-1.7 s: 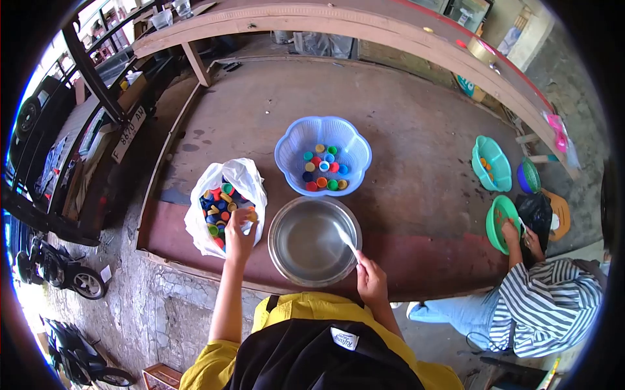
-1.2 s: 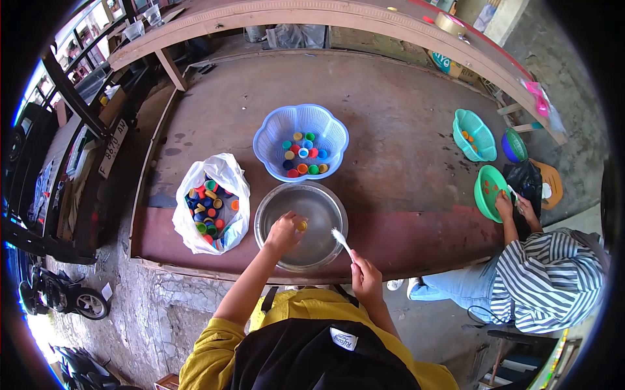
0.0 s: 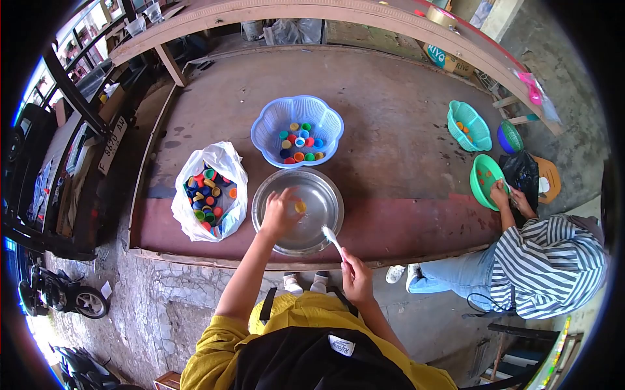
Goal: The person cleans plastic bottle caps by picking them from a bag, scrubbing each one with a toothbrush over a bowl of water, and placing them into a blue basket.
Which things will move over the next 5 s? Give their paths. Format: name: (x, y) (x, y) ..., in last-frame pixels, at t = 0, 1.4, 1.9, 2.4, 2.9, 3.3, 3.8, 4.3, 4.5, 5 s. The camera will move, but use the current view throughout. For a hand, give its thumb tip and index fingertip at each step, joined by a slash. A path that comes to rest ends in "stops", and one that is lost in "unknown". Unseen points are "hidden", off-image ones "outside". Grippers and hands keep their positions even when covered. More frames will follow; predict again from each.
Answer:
white and pink toothbrush: (337, 245) (315, 216) (325, 219) (327, 217) (313, 224) (316, 215) (318, 210) (328, 203) (324, 212) (326, 203)
left hand: (302, 212)/(297, 185) (307, 226)/(284, 197) (304, 222)/(281, 199) (305, 223)/(282, 199) (301, 220)/(276, 189) (309, 218)/(282, 190) (301, 214)/(279, 192) (306, 213)/(296, 200) (297, 212)/(296, 203) (301, 210)/(303, 202)
right hand: (343, 263)/(342, 250) (325, 236)/(321, 219) (330, 238)/(327, 220) (333, 235)/(330, 217) (326, 241)/(316, 223) (335, 231)/(322, 215) (333, 224)/(327, 211) (340, 221)/(334, 205) (337, 226)/(330, 212) (338, 217)/(332, 203)

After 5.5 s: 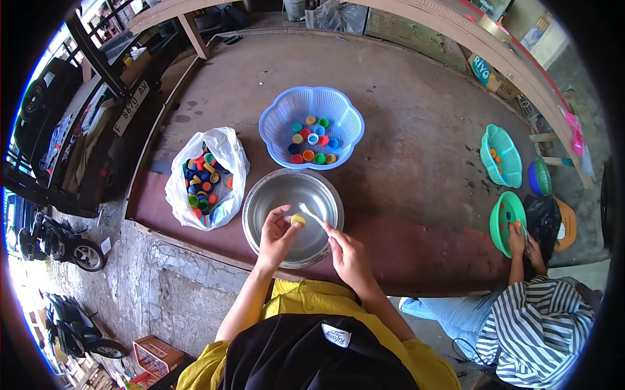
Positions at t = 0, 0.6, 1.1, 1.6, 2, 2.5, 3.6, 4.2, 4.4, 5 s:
white and pink toothbrush: (317, 219) (320, 223) (316, 225) (315, 227) (315, 226) (319, 225) (323, 220) (326, 221) (311, 228) (305, 234)
left hand: (298, 225)/(291, 208) (299, 229)/(294, 221) (294, 227)/(292, 223) (292, 230)/(292, 224) (295, 232)/(292, 224) (291, 229)/(287, 222) (292, 232)/(289, 222) (290, 227)/(291, 218) (290, 223)/(289, 203) (290, 235)/(284, 221)
right hand: (330, 240)/(325, 222) (331, 245)/(326, 227) (329, 245)/(322, 230) (328, 248)/(322, 230) (327, 247)/(321, 228) (329, 244)/(323, 228) (331, 239)/(327, 220) (333, 238)/(330, 221) (321, 246)/(317, 231) (320, 251)/(313, 235)

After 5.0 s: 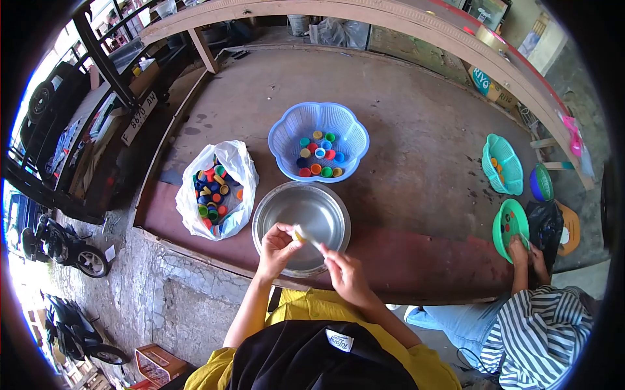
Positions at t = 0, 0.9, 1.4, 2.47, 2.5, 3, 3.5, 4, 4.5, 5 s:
white and pink toothbrush: (314, 243) (326, 232) (324, 232) (314, 243) (317, 239) (316, 251) (328, 250) (331, 250) (326, 250) (342, 246)
yellow bottle cap: (298, 236) (299, 234) (297, 233) (297, 235) (299, 234) (300, 239) (295, 221) (314, 194) (333, 166) (333, 166)
green bottle cap: (202, 210) (202, 210) (202, 210) (202, 210) (202, 210) (202, 210) (202, 210) (202, 210) (213, 207) (224, 204)
left hand: (300, 244)/(294, 231) (299, 241)/(296, 230) (302, 242)/(292, 229) (288, 230)/(305, 235) (288, 230)/(305, 236) (290, 234)/(305, 240) (300, 224)/(295, 222) (300, 186)/(284, 160) (202, 216)/(202, 208) (229, 205)/(223, 202)
right hand: (328, 260)/(322, 244) (336, 252)/(331, 236) (330, 253)/(328, 237) (331, 257)/(325, 241) (331, 258)/(324, 241) (328, 265)/(322, 254) (337, 266)/(333, 251) (339, 268)/(337, 253) (337, 269)/(334, 252) (347, 266)/(348, 250)

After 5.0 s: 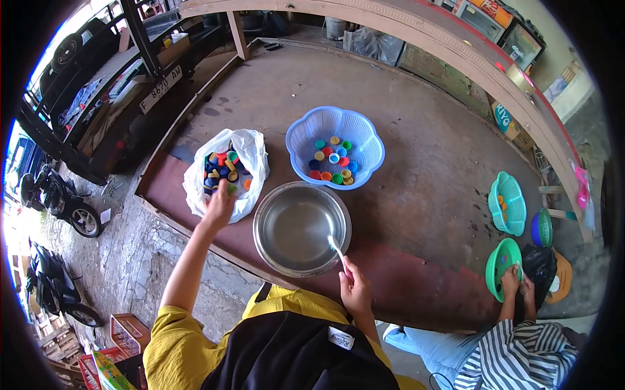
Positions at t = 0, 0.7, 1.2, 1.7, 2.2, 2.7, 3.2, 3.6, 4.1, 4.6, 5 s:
white and pink toothbrush: (340, 253) (342, 257) (342, 257) (341, 257) (346, 257) (339, 252) (314, 252) (332, 249) (329, 242) (331, 246) (313, 251)
green bottle cap: (231, 190) (302, 224) (305, 223) (312, 216) (312, 216) (312, 235) (306, 238) (303, 240) (307, 243) stops
left hand: (236, 192)/(230, 188) (298, 231)/(307, 220) (301, 230)/(309, 218) (314, 226)/(316, 202) (314, 225)/(319, 206) (312, 244)/(304, 198) (305, 251)/(280, 203) stops
right hand: (341, 274)/(345, 259) (344, 277)/(348, 262) (344, 277)/(348, 263) (343, 277)/(346, 262) (346, 277)/(350, 263) (346, 273)/(345, 258) (327, 270)/(321, 256) (340, 266)/(335, 251) (337, 260)/(332, 244) (338, 266)/(333, 248) (328, 271)/(321, 256)

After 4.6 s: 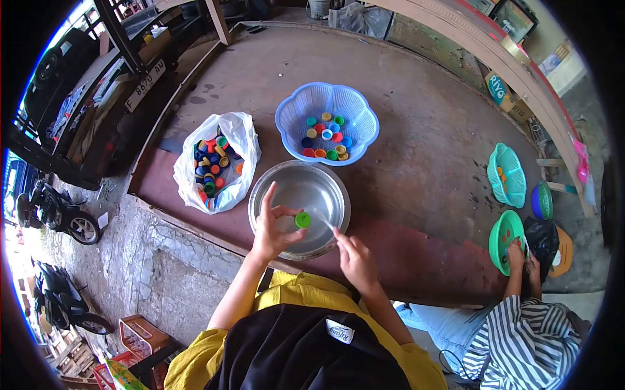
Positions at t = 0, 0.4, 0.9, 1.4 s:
white and pink toothbrush: (330, 225) (312, 231) (325, 232) (327, 230)
left hand: (306, 232)/(274, 182) (306, 233)/(274, 184) (305, 232)/(278, 188) (298, 219)/(303, 211)
right hand: (339, 245)/(333, 227) (329, 251)/(320, 236) (334, 252)/(331, 235) (328, 247)/(329, 229)

